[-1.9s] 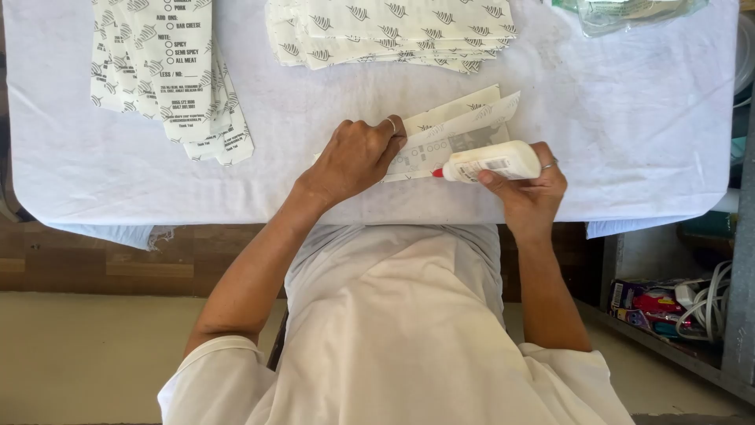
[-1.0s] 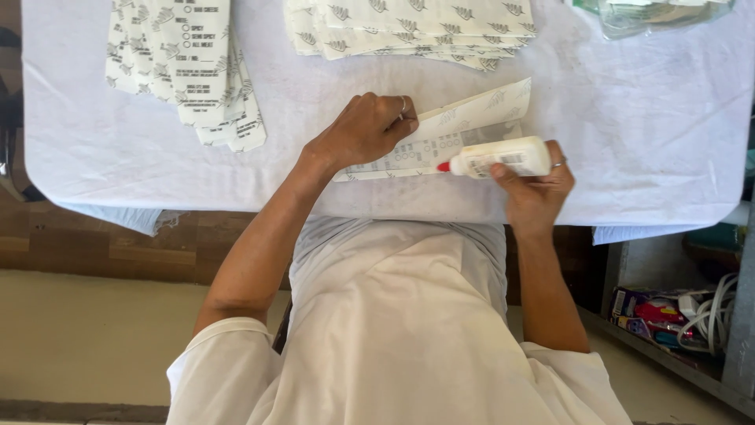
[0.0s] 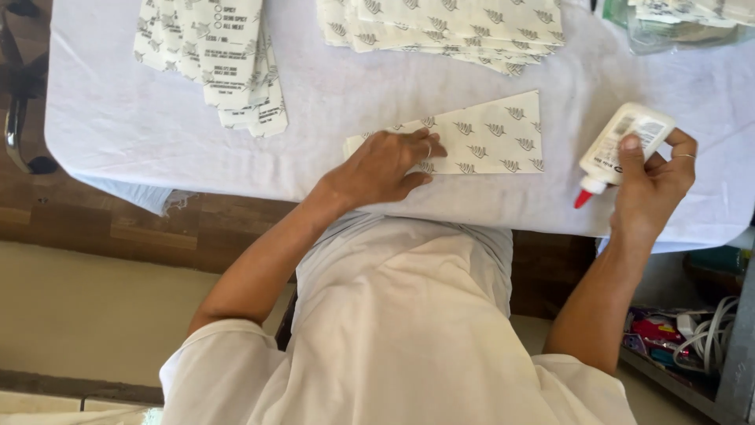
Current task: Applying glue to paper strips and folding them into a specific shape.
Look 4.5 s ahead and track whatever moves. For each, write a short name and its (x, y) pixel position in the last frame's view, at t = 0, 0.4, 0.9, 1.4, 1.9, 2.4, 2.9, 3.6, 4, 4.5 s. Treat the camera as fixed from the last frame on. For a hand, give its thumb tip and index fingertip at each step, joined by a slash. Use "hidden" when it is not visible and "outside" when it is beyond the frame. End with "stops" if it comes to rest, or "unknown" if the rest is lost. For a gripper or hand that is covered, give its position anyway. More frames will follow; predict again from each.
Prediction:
white glue bottle with red tip: (624, 145) (620, 159) (620, 159) (620, 159) (620, 159) (620, 159) (620, 159) (615, 158) (655, 177) (563, 181)
leaf-printed paper sleeve: (454, 142) (450, 146) (447, 147) (448, 148) (446, 152) (441, 173) (351, 147) (246, 41) stops
leaf-printed paper sleeve: hidden (461, 12) (461, 12) (461, 12) (461, 12) (453, 3) (474, 57) (469, 153) (471, 150) (477, 146)
left hand: (424, 181)/(440, 152) (429, 194)/(448, 174) (378, 197)/(387, 175) (415, 187)/(413, 161) (446, 225)/(443, 159) (430, 232)/(448, 191) (341, 103)/(348, 86) (365, 86)/(371, 83) (441, 177)/(438, 175) (436, 168)/(432, 172)
right hand: (631, 136)/(653, 135) (485, 171)/(486, 142) (464, 200)/(473, 151) (479, 169)/(491, 125) (518, 136)/(564, 93) (467, 66)/(468, 17) (498, 86)/(493, 80) (600, 182)/(662, 154) (631, 182)/(671, 158) (541, 192)/(577, 179)

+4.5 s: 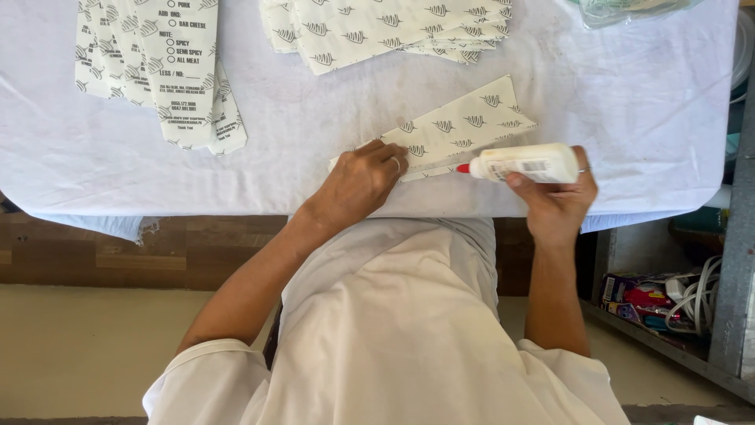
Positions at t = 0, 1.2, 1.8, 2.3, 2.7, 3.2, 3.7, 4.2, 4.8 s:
white glue bottle with red tip: (527, 164) (484, 160) (453, 147) (594, 130) (596, 139) stops
leaf-printed paper sleeve: (436, 138) (429, 144) (416, 133) (429, 141) (425, 141) (427, 140) (424, 143) (423, 143) (431, 141)
left hand: (399, 164)/(396, 168) (391, 139)/(391, 144) (384, 143)/(387, 143) (399, 178)/(399, 176) (373, 175)/(373, 177) (373, 179)/(375, 178) (370, 194)/(371, 180) (354, 199)/(354, 188) (415, 156)/(426, 119)
right hand: (508, 177)/(542, 160) (468, 169)/(498, 151) (448, 156)/(468, 139) (603, 127)/(638, 111) (497, 160)/(494, 158) (496, 157)/(496, 156) (475, 159)/(481, 155) (468, 161)/(474, 104) (469, 163)/(475, 103)

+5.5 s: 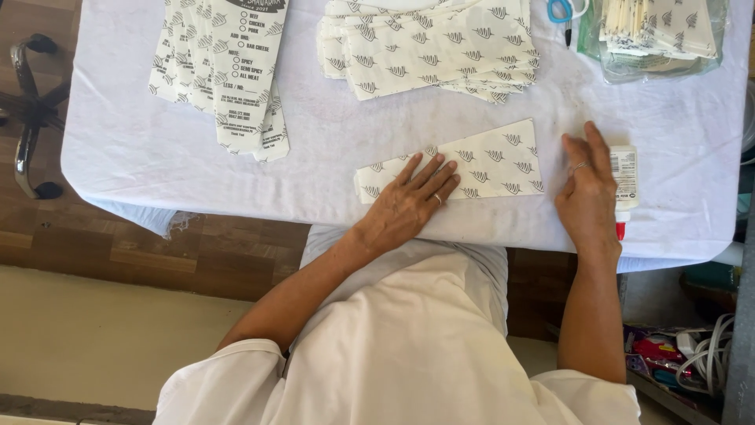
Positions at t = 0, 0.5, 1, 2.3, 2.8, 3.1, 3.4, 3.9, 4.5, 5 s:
white glue bottle with red tip: (623, 179) (623, 179) (623, 179) (558, 173) (580, 163) (607, 161) (565, 162) (430, 175) (599, 163) (594, 165)
leaf-printed paper sleeve: (458, 166) (406, 207) (232, 58) (237, 70) stops
leaf-printed paper sleeve: (440, 60) (440, 56) (445, 158) (449, 152) (453, 157) (456, 158) (452, 155) (447, 145) (442, 153) (441, 151)
left hand: (437, 194)/(458, 177) (397, 202)/(403, 180) (192, 21)/outside (418, 170)/(413, 175) (409, 155)/(407, 161) (408, 153)/(405, 159) (406, 148)/(406, 159) (399, 143)/(405, 151) (411, 189)/(408, 186) (400, 178)/(400, 182)
right hand: (585, 175)/(566, 140) (470, 88)/(473, 43) (452, 180)/(451, 168) (553, 181)/(586, 176) (570, 166)/(604, 167) (604, 162)/(629, 171) (561, 166)/(590, 167) (424, 185)/(450, 173) (603, 151)/(623, 138) (501, 177)/(500, 175)

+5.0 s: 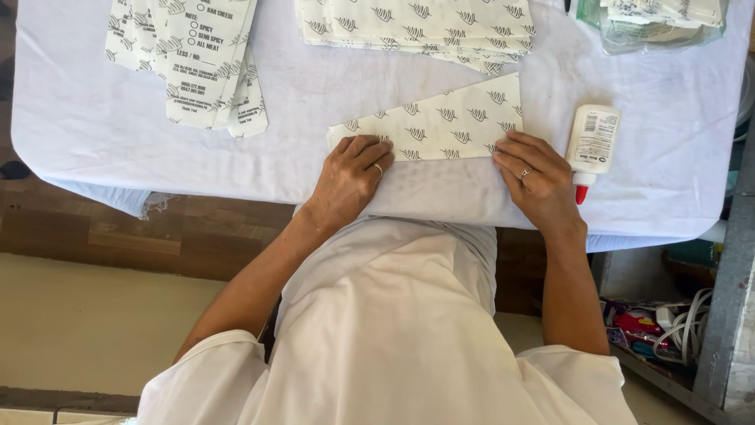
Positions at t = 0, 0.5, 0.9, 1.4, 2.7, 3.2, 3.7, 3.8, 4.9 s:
white glue bottle with red tip: (592, 142) (592, 142) (592, 142) (592, 142) (592, 142) (592, 142) (590, 144) (592, 147) (594, 167)
leaf-printed paper sleeve: (432, 128) (432, 128) (431, 125) (426, 127) (395, 180) (217, 30) (188, 34) stops
leaf-printed paper sleeve: (422, 21) (422, 21) (422, 21) (422, 21) (422, 21) (430, 69) (430, 132) stops
leaf-printed paper sleeve: hidden hidden hidden hidden hidden (425, 37) (429, 54) stops
left hand: (388, 158)/(388, 162) (390, 157)/(397, 156) (384, 167)/(395, 162) (370, 179)/(367, 167) (393, 213)/(398, 184) outside (376, 128)/(378, 114) (402, 168)/(406, 140) (394, 121)/(384, 127)
right hand: (494, 156)/(493, 154) (496, 151)/(495, 151) (464, 147)/(466, 146) (432, 136)/(430, 108) (500, 81)/(501, 54) (468, 98)/(440, 87) (573, 166)/(625, 138) (575, 166)/(609, 138) (578, 166)/(614, 172)

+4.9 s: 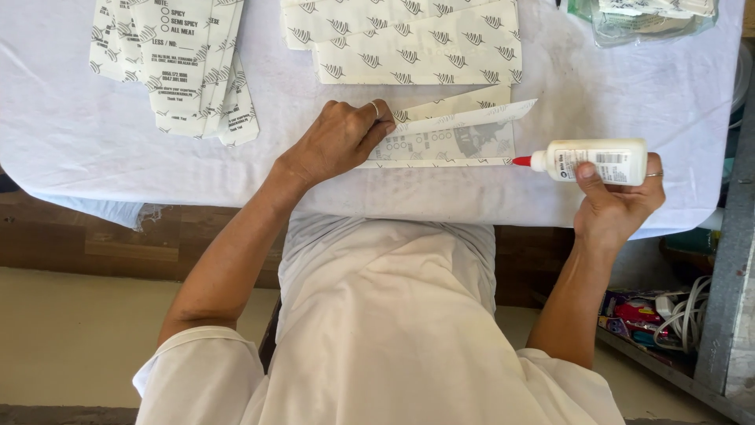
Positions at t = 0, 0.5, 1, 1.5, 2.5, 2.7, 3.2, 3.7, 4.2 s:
white glue bottle with red tip: (592, 162) (528, 157) (382, 150) (594, 137) (587, 145) (587, 145) (587, 145) (589, 145) (573, 167)
leaf-printed paper sleeve: (427, 136) (422, 132) (416, 123) (417, 135) (411, 137) (398, 181) (197, 44) (187, 29) (187, 29)
leaf-printed paper sleeve: (422, 52) (422, 52) (422, 52) (422, 52) (422, 52) (422, 50) (423, 137) (430, 143) (429, 145)
left hand: (389, 123)/(379, 129) (385, 114)/(378, 124) (381, 106)/(370, 124) (394, 168)/(405, 149) (417, 211)/(400, 156) (384, 198)/(409, 188) (152, 7)/(135, 18) (395, 166)/(389, 151) (395, 177)/(393, 165)
right hand: (576, 162)/(612, 167) (518, 163)/(553, 155) (376, 160)/(402, 145) (602, 124)/(641, 108) (484, 135)/(506, 100) (462, 87)/(466, 45) (465, 153)/(445, 134) (565, 162)/(616, 131) (550, 175)/(586, 164)

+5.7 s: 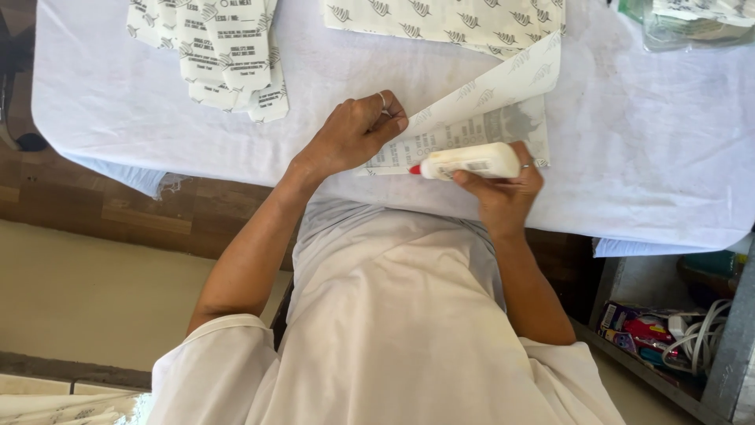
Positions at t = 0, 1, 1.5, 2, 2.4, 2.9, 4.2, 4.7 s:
white glue bottle with red tip: (472, 163) (619, 140) (628, 163) (628, 163) (628, 163) (628, 163) (665, 159) (518, 159)
leaf-printed paper sleeve: (454, 132) (453, 135) (451, 141) (453, 142) (432, 174) (431, 176) outside outside
leaf-printed paper sleeve: (436, 17) (436, 17) (436, 17) (436, 17) (436, 17) outside (452, 131) (456, 132)
left hand: (396, 121)/(398, 125) (405, 183)/(421, 169) (354, 194)/(376, 171) (436, 222)/(449, 173) (399, 195)/(418, 182) (407, 204)/(447, 189) (421, 162)/(421, 152) (418, 132)/(414, 130)
right hand: (452, 172)/(488, 158) (597, 149)/(608, 124) (508, 203)/(540, 156) (513, 204)/(543, 158) (562, 141)/(587, 113) (462, 46)/outside (672, 156)/(694, 161) (508, 169)/(543, 154)

